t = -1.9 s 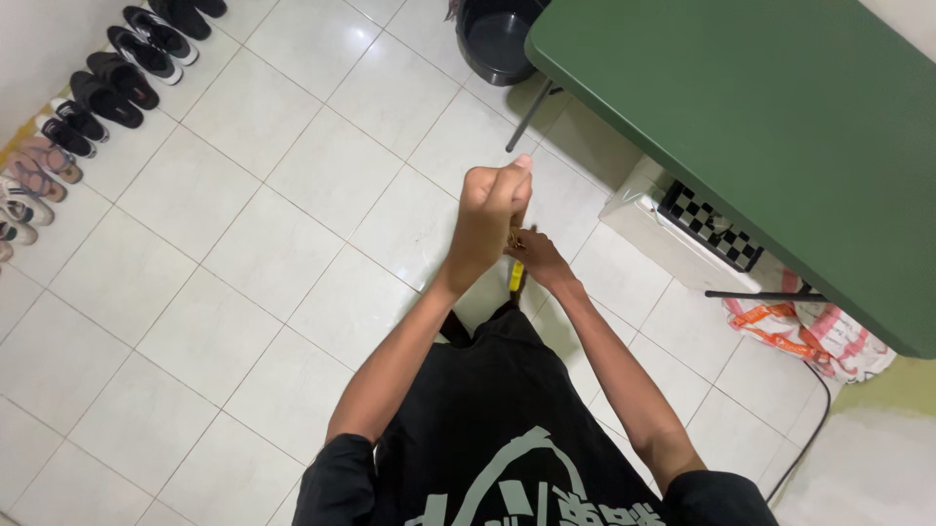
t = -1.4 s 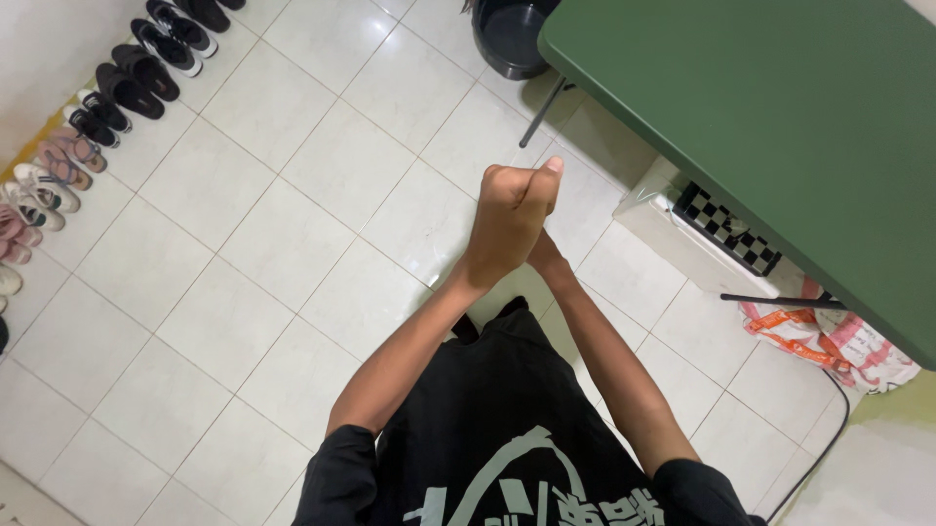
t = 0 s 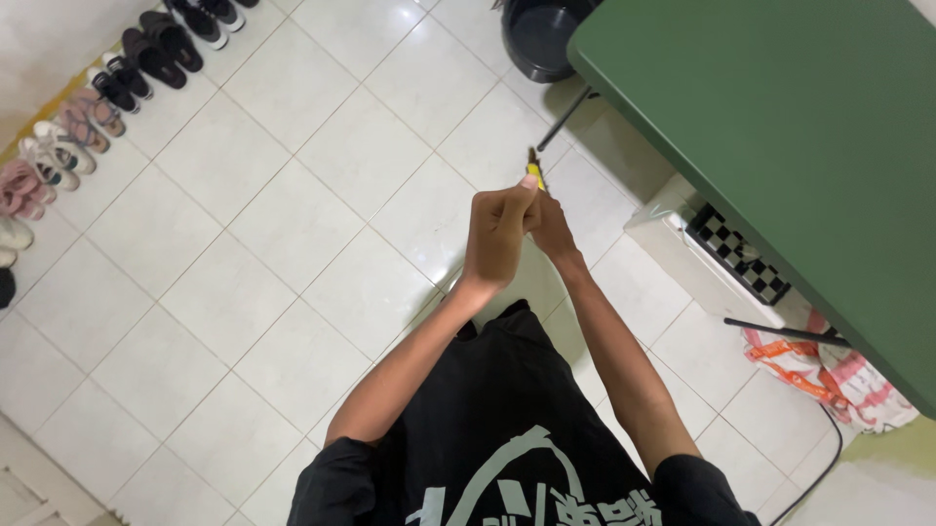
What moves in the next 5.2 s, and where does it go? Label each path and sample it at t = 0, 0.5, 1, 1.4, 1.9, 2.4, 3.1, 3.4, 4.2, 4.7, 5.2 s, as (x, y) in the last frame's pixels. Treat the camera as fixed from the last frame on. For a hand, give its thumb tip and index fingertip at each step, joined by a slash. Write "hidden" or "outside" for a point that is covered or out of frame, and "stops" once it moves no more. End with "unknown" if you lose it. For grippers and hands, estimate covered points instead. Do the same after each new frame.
yellow broom with patterned handle: (535, 178) (505, 190) (496, 182) (489, 176) (480, 169) (460, 200) (427, 251) (417, 264) (411, 250) (406, 240) (435, 261)
left hand: (528, 178)/(510, 230) (483, 179)/(471, 234) (475, 161)/(460, 218) (470, 157)/(456, 221) (461, 163)/(454, 222) (470, 148)/(452, 210) (408, 157)/(379, 214) (452, 189)/(410, 226) (499, 248)/(445, 264) (506, 264)/(452, 283) (415, 189)/(392, 241)
right hand: (519, 203)/(521, 209) (492, 207)/(498, 217) (453, 214)/(460, 216) (487, 212)/(487, 221) (484, 206)/(486, 213) (453, 212)/(461, 221) (437, 231)/(439, 223) (437, 253)/(444, 247) (446, 265)/(449, 260) (424, 255)/(431, 232) (441, 245)/(441, 233)

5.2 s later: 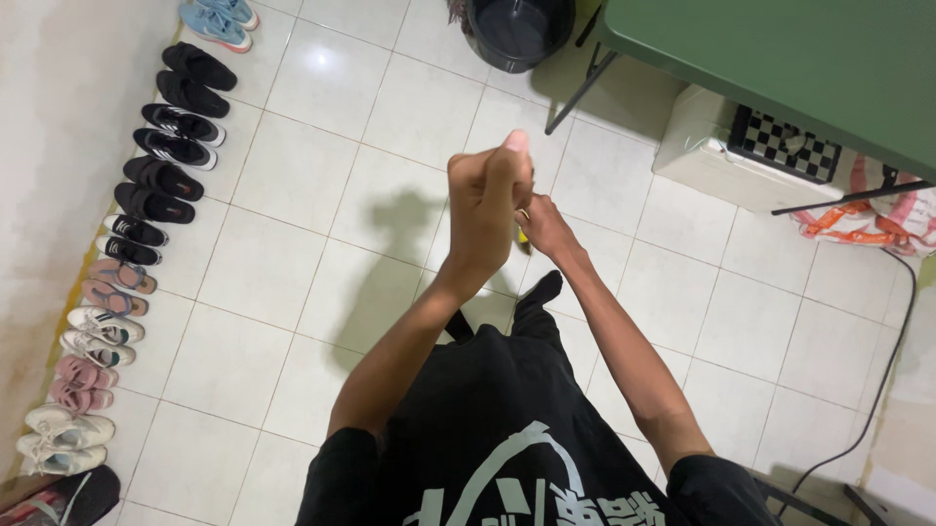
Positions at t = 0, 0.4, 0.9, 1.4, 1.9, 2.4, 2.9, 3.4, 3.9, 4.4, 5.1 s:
yellow broom with patterned handle: (522, 224) (519, 166) (494, 183) (466, 203) (470, 197) (473, 191) (502, 212) (533, 233) hidden hidden (513, 192)
left hand: (513, 139)/(497, 202) (527, 171)/(518, 222) (540, 156)/(526, 205) (548, 157)/(530, 211) (541, 165)/(530, 215) (554, 156)/(542, 204) (538, 143)/(517, 193) (550, 143)/(520, 198) (596, 175)/(538, 223) (615, 192)/(545, 230) (614, 225)/(548, 243)
right hand: (512, 214)/(509, 203) (518, 198)/(519, 203) (489, 203)/(494, 208) (487, 220)/(489, 223) (496, 223)/(497, 219) (505, 202)/(502, 196) (493, 214)/(491, 205) (519, 218)/(521, 203) (497, 226)/(498, 221) (517, 224)/(518, 217) (531, 208)/(519, 208)

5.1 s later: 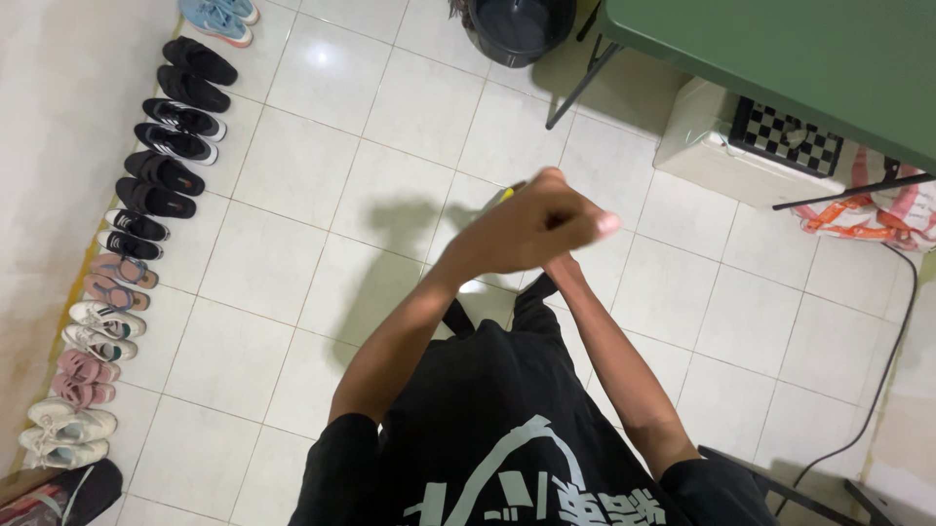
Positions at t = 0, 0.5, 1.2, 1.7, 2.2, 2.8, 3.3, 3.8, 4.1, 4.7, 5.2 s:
yellow broom with patterned handle: (507, 194) (514, 216) (503, 226) (517, 234) (496, 212) (504, 121) (580, 90) (599, 89) (583, 87) (540, 99) (521, 99)
left hand: (607, 228)/(541, 246) (506, 155)/(474, 200) (456, 183)/(443, 231) (417, 200)/(416, 241) (365, 179)/(375, 225) (412, 162)/(433, 203) (539, 138)/(556, 168) (573, 117)/(585, 148) (558, 111)/(567, 146) (513, 107)/(528, 144) (488, 77)/(508, 120)
right hand: (526, 210)/(514, 210) (503, 227)/(511, 218) (491, 234)/(497, 228) (516, 243)/(518, 231) (492, 228)/(491, 215) (503, 143)/(495, 132) (582, 105)/(568, 100) (591, 114)/(585, 104) (574, 109)/(569, 99) (534, 128)/(525, 111) (516, 130)/(509, 118)

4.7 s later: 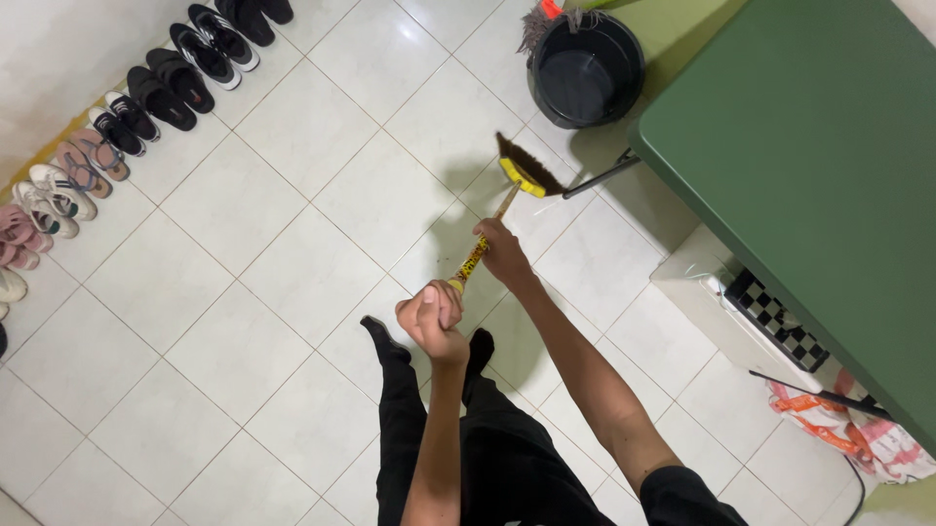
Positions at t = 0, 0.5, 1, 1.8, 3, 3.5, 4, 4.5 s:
yellow broom with patterned handle: (483, 245) (457, 253) (509, 250) (541, 244) (557, 239) (524, 281) (507, 329) (568, 333)
left hand: (430, 289)/(439, 325) (396, 281)/(411, 322) (433, 268)/(446, 305) (534, 285)/(530, 320) (568, 299)/(556, 328) (523, 315)/(504, 360) (481, 394)/(469, 416) (539, 405)/(528, 422)
right hand: (483, 247)/(477, 230) (460, 252)/(456, 238) (516, 250)/(515, 233) (517, 260)/(518, 259) (540, 261)/(541, 257) (500, 302)/(506, 296) (506, 320)/(505, 305) (568, 322)/(565, 307)

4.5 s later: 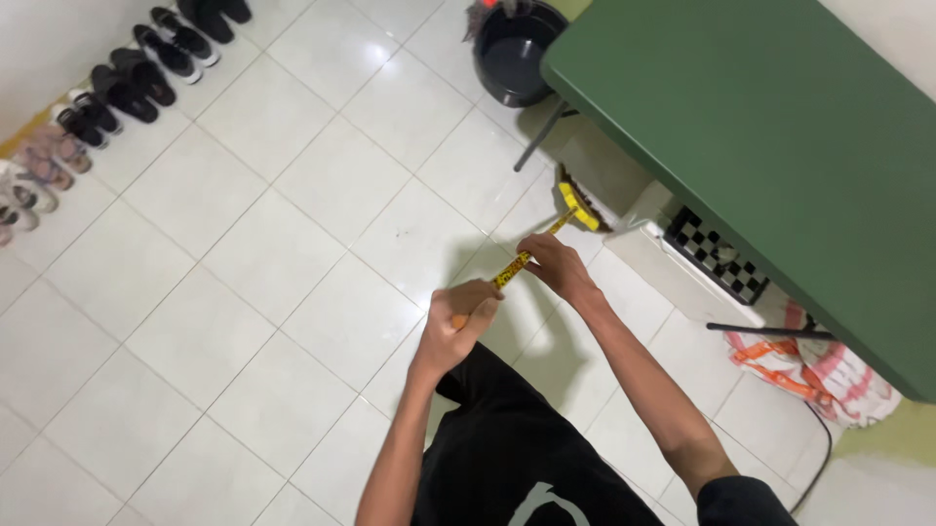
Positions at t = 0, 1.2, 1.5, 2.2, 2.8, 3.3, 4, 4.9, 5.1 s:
yellow broom with patterned handle: (522, 260) (591, 142) (608, 133) (644, 113) (653, 109) (661, 104) (703, 140) (672, 143) (658, 134)
left hand: (489, 299)/(480, 322) (593, 160)/(583, 189) (628, 143)/(611, 173) (691, 99)/(669, 125) (746, 19)/(710, 67) (764, 21)/(741, 81) (711, 149)/(688, 175) (685, 134)/(667, 165) (670, 124)/(654, 151)
right hand: (525, 267)/(522, 252) (577, 159)/(575, 147) (591, 152)/(587, 140) (613, 147)/(612, 144) (626, 141)/(626, 134) (627, 151)/(626, 147) (673, 159)/(676, 146) (651, 150)/(658, 133) (634, 146)/(640, 136)

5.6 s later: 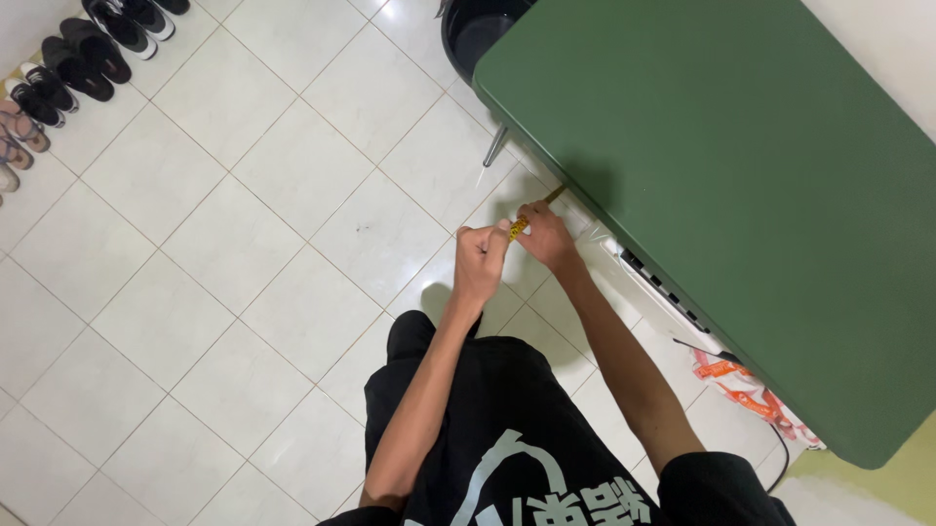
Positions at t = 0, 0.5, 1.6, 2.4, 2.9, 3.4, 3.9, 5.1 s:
yellow broom with patterned handle: (521, 224) (504, 216) (435, 247) (407, 237) (357, 218) (448, 226) (439, 243) (364, 233)
left hand: (505, 224)/(488, 261) (467, 228)/(445, 266) (389, 224)/(375, 272) (368, 214)/(351, 255) (285, 189)/(278, 232) (374, 215)/(389, 241) (388, 229)/(368, 264) (293, 219)/(282, 270)
right hand: (518, 231)/(521, 216) (477, 243)/(478, 224) (440, 247)/(443, 233) (413, 240)/(416, 226) (375, 227)/(378, 216) (444, 233)/(448, 223) (422, 255)/(423, 242) (354, 253)/(358, 239)

